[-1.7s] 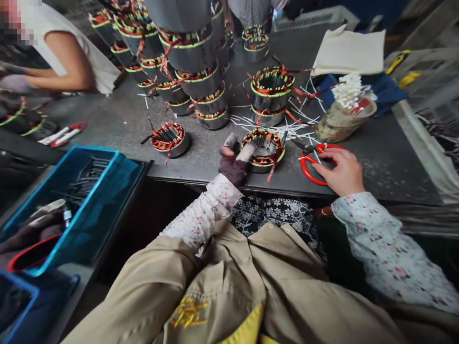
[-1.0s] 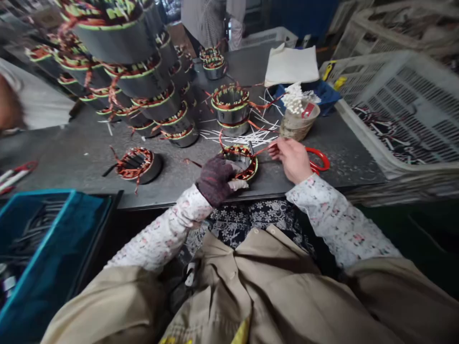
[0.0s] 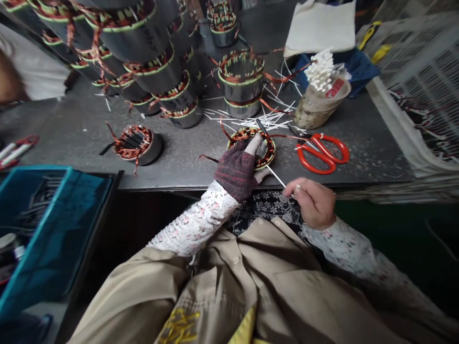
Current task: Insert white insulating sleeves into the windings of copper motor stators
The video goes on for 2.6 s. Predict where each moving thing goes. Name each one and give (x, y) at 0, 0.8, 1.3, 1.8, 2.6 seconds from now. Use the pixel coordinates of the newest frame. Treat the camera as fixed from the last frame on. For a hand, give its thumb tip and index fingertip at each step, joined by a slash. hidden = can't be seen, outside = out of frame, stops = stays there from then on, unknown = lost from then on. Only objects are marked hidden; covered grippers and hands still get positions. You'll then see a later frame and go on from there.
copper-wound motor stator: (252, 149) (249, 149) (249, 148) (254, 150) (263, 153)
thin white plastic strip: (277, 178) (269, 164) (277, 163) (276, 145) (289, 129)
left hand: (270, 169)/(265, 134) (267, 166)/(273, 159) (265, 167)/(267, 139) unknown
right hand: (293, 186)/(285, 196) (268, 164)/(272, 173) (289, 170)/(287, 185) (281, 139)/(273, 148) (338, 120)/(339, 125)

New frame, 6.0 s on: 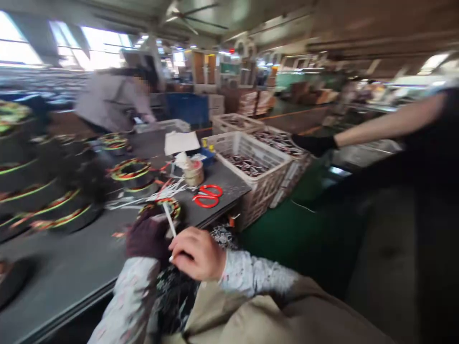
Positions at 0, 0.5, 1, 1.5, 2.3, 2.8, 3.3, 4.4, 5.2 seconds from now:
thin white plastic strip: (170, 222) (178, 224) (190, 224) (178, 215) (179, 212) (174, 188) (175, 186) hidden hidden
thin white plastic strip: hidden hidden hidden hidden hidden hidden hidden (192, 163) (185, 229)
left hand: (172, 223)/(173, 218) (172, 227)/(174, 220) (180, 223)/(167, 205) (170, 217)/(174, 211) (173, 219)/(173, 213) (185, 220)/(183, 222) unknown
right hand: (162, 269)/(172, 263) (177, 259)/(183, 256) (195, 222)/(198, 234) (173, 214)/(176, 221) (172, 214)/(178, 222) (171, 191)/(182, 202) (184, 226)/(173, 224) (191, 165)/(193, 164) (198, 230)/(197, 240)

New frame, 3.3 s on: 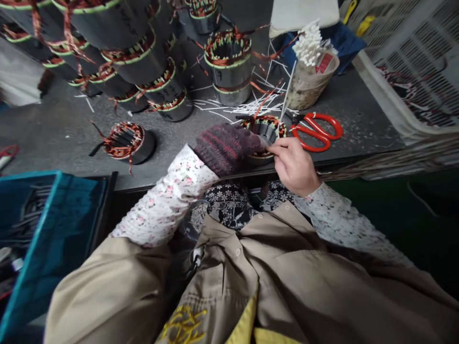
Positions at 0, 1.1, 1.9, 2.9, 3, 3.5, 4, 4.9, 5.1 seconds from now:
thin white plastic strip: hidden (320, 53) (283, 167) (274, 154) (274, 153) (271, 153) (284, 149) hidden hidden
right hand: (275, 159)/(263, 152) (315, 58)/(323, 55) (303, 178)/(294, 187) (279, 150)/(274, 160) (278, 151)/(275, 162) (275, 151)/(280, 165) (301, 129)/(310, 150) (312, 139)/(304, 116) (316, 134)/(306, 114)

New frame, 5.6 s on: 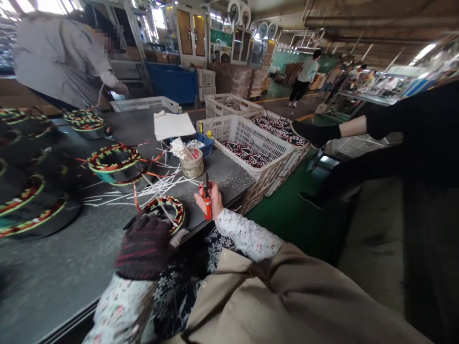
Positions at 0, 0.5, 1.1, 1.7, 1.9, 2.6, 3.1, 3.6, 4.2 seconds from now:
red-handled scissors: (207, 198) (200, 202) (205, 209) (199, 204) (200, 196) (204, 194) (197, 201) stops
copper-wound motor stator: (164, 217) (163, 220) (162, 219) (151, 222) (77, 229) stops
copper-wound motor stator: (117, 163) (117, 163) (117, 163) (117, 163) (117, 163) (143, 192) (164, 216) (162, 220) (167, 215)
thin white plastic strip: hidden hidden hidden hidden hidden hidden hidden (195, 157) (183, 190)
left hand: (177, 231)/(167, 227) (184, 234)/(172, 228) (185, 234)/(173, 223) (172, 239)/(161, 227) (118, 217)/(104, 196) unknown
right hand: (193, 196)/(190, 185) (199, 204)/(195, 190) (212, 207)/(206, 196) (205, 207)/(202, 191) (208, 196)/(206, 190) (207, 195)/(206, 195) (204, 182)/(203, 181) (194, 154)/(198, 155) (184, 194)/(183, 193)

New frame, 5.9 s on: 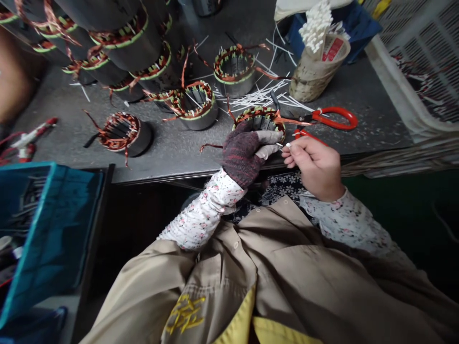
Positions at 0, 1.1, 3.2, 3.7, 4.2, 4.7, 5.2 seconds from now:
copper-wound motor stator: (259, 129) (260, 131) (264, 131) (263, 130) (262, 132) (264, 131) (271, 131)
thin white plastic strip: (283, 146) (296, 148) hidden hidden hidden hidden hidden
thin white plastic strip: hidden hidden hidden (285, 148) (277, 151) (288, 154) (282, 122)
left hand: (278, 142)/(280, 136) (277, 149)/(272, 106) (276, 155)/(278, 117) (278, 145)/(284, 137) (276, 150)/(283, 144) (276, 152)/(272, 151) (272, 155)/(283, 140)
right hand: (290, 145)/(283, 154) (313, 133)/(323, 154) unknown

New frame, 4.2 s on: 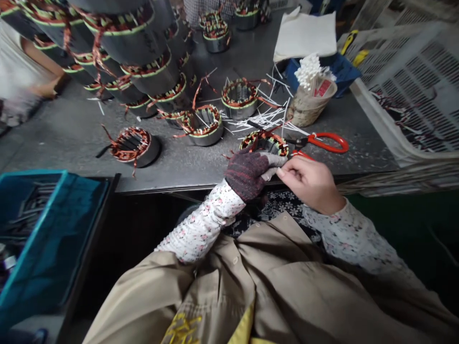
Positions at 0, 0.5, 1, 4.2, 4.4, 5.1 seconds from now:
thin white plastic strip: (278, 169) (288, 173) (282, 145) hidden hidden hidden
thin white plastic strip: hidden hidden hidden hidden (290, 177) (284, 166)
left hand: (277, 168)/(283, 163) (277, 170)/(273, 169) (273, 173)/(282, 160) (277, 171)/(269, 162) (274, 171)/(269, 156) (281, 164)/(281, 158)
right hand: (279, 169)/(286, 179) (314, 176)/(311, 195) (292, 151)/(289, 157) unknown

